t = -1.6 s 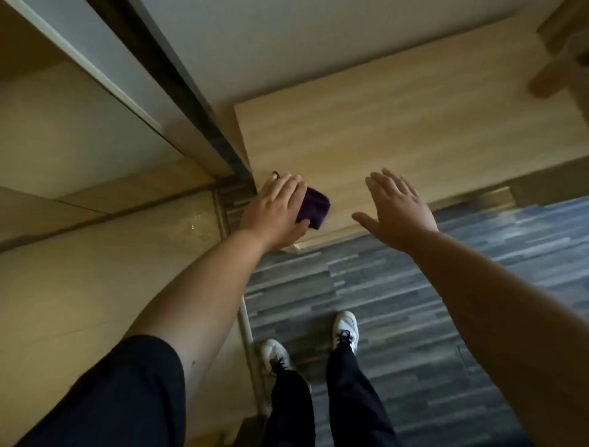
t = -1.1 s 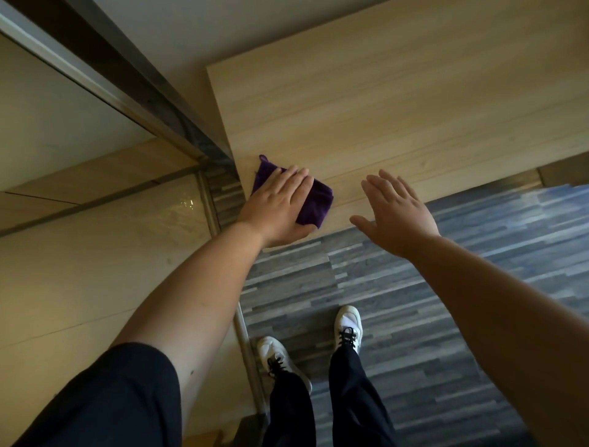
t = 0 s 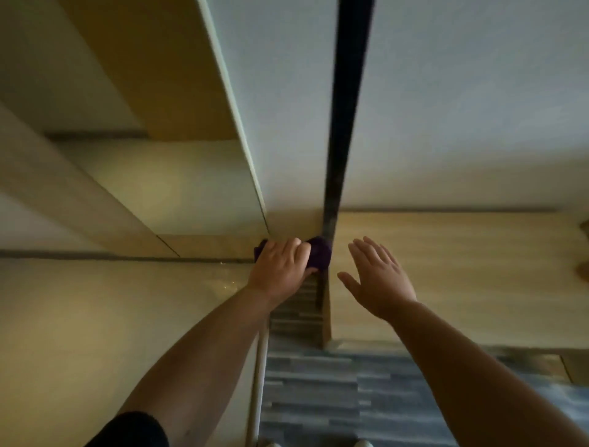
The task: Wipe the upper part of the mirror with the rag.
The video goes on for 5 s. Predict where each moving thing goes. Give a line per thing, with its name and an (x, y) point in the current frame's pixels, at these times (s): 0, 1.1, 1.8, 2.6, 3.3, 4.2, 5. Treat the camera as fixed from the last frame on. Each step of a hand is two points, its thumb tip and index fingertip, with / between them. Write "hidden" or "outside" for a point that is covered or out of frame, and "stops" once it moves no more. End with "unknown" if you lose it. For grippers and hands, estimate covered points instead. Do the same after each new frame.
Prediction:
purple rag: (294, 253) hidden hidden hidden outside hidden hidden

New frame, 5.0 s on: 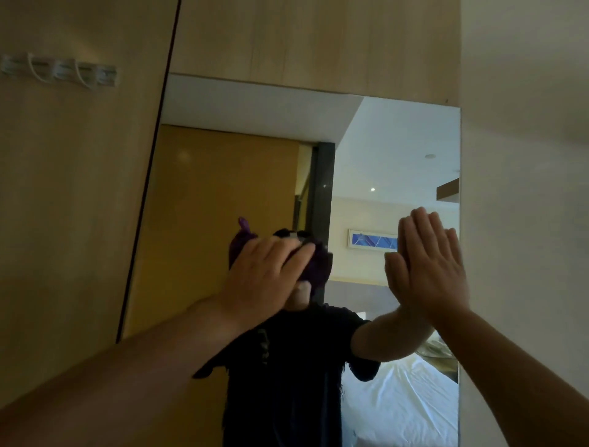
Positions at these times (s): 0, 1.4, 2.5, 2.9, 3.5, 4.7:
purple rag: (281, 262) (329, 306) (379, 271) (383, 303) (425, 169) outside
left hand: (297, 265)/(301, 241) (347, 313)/(354, 285) (407, 294)/(406, 253) (396, 315)/(410, 286) (453, 188)/(449, 153) outside/(245, 441)
right hand: (395, 250)/(411, 216) (423, 256)/(431, 225) (477, 264)/(478, 239) (465, 271)/(468, 247) (460, 274)/(468, 245) (345, 426)/(339, 370)

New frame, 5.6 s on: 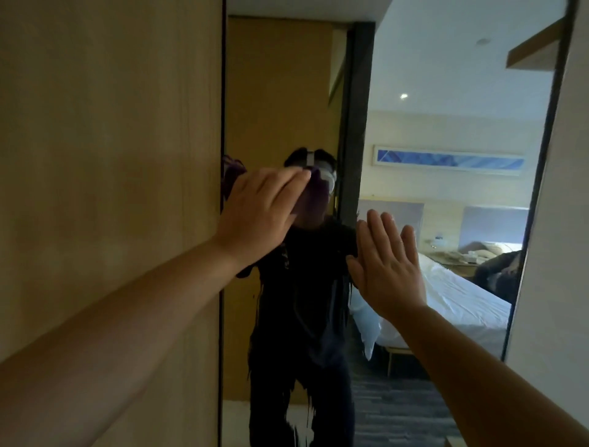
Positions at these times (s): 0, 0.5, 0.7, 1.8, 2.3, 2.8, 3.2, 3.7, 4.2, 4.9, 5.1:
purple rag: (274, 192) (276, 220) (264, 315) (336, 179) (314, 360) (370, 192) (392, 195) (385, 345) (451, 142) (418, 355) (423, 351)
left hand: (294, 205)/(300, 169) (303, 241)/(302, 200) (283, 335)/(290, 300) (363, 199)/(362, 157) (321, 372)/(340, 348) (384, 200)/(396, 170) (418, 215)/(419, 176) (400, 351)/(414, 332) (461, 156)/(475, 123) (431, 367)/(449, 344) (437, 357)/(453, 340)
right hand: (352, 256)/(366, 221) (352, 255)/(368, 220) (351, 255)/(366, 221) (402, 258)/(418, 222) (404, 256)/(418, 222) (449, 256)/(474, 223) (449, 257)/(472, 223) (453, 259)/(474, 224) (476, 280)/(493, 246) (482, 277)/(498, 243) (495, 275)/(504, 244)

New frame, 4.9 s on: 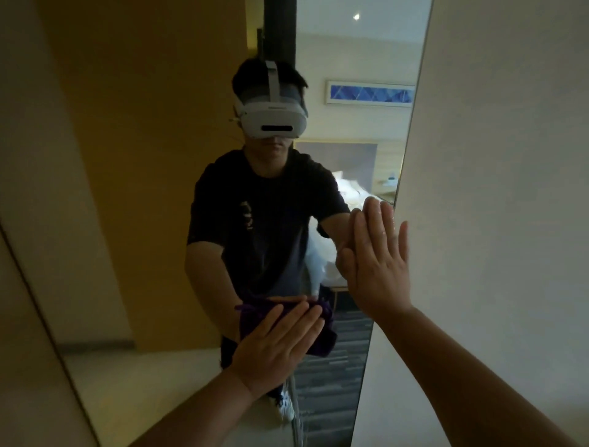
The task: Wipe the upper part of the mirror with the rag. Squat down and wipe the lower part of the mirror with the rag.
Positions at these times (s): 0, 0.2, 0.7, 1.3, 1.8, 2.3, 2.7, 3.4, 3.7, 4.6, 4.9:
purple rag: (288, 327) (289, 325) (363, 92) (341, 327) (249, 329) (64, 390) (99, 396) (108, 399) (110, 306) (141, 445) (138, 382)
left hand: (301, 337)/(319, 314) (303, 329)/(320, 311) (372, 105)/(387, 65) (351, 334)/(370, 315) (262, 327)/(276, 306) (71, 395)/(101, 359) (114, 402)/(123, 372) (125, 402)/(126, 377) (139, 315)/(132, 283) (162, 440)/(164, 431) (160, 382)/(154, 371)
right hand: (347, 245)/(362, 207) (356, 244)/(367, 208) (411, 240)/(422, 210) (409, 278)/(409, 248) (356, 307)/(361, 270) (202, 390)/(229, 334) (213, 399)/(227, 353) (216, 387)/(235, 356) (217, 389)/(237, 355) (248, 386)/(268, 351) (254, 381)/(270, 350)

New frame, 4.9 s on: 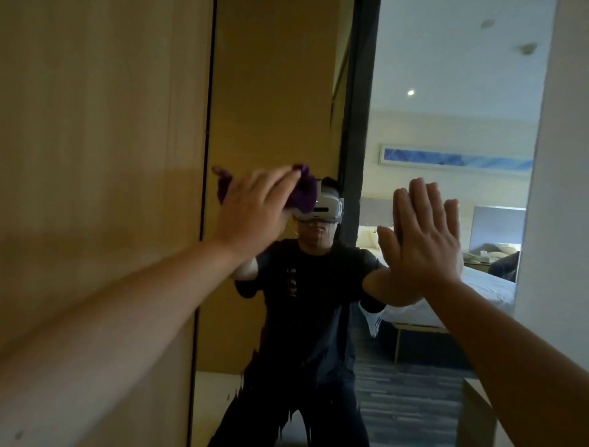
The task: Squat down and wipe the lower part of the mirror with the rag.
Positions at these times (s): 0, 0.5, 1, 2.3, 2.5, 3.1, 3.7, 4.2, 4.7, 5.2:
purple rag: (269, 191) (310, 125) (301, 275) (370, 190) (360, 269) (356, 312) (431, 120) (419, 291) (424, 283) (480, 121)
left hand: (284, 205)/(290, 173) (336, 144)/(336, 107) (322, 292)/(327, 257) (392, 211)/(398, 172) (381, 289)/(390, 252) (372, 321)/(388, 301) (453, 136)/(462, 98) (438, 308)/(451, 278) (431, 283)/(449, 266) (505, 132)/(518, 96)
right hand: (383, 227)/(405, 188) (387, 226)/(404, 189) (386, 224)/(405, 188) (440, 241)/(465, 207) (440, 241)/(465, 207) (478, 263)/(496, 231) (478, 263)/(491, 231) (508, 278)/(516, 247) (488, 314)/(506, 267) (503, 311)/(503, 272)

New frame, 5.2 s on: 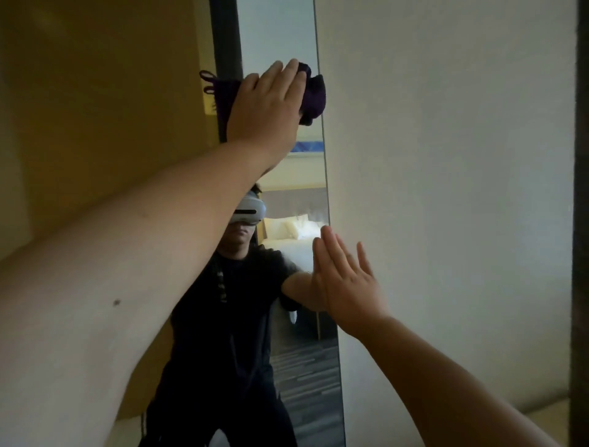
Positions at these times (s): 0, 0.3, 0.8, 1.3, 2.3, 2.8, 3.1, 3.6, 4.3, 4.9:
purple rag: (271, 100) (285, 172) (305, 341) (168, 387) (23, 331) outside outside (66, 340) outside (131, 314)
left hand: (294, 109)/(296, 72) (307, 186)/(308, 151) (317, 358)/(332, 323) (184, 391)/(202, 362) (58, 337)/(60, 299) outside outside (80, 337)/(97, 309) outside (140, 321)/(157, 289)
right hand: (318, 280)/(322, 243) (330, 275)/(338, 244) (367, 316)/(374, 286) (283, 355)/(287, 312) (153, 406)/(164, 356) (148, 405)/(158, 357) (150, 409)/(160, 357) (200, 398)/(207, 351) (208, 393)/(210, 350) (252, 380)/(269, 332)

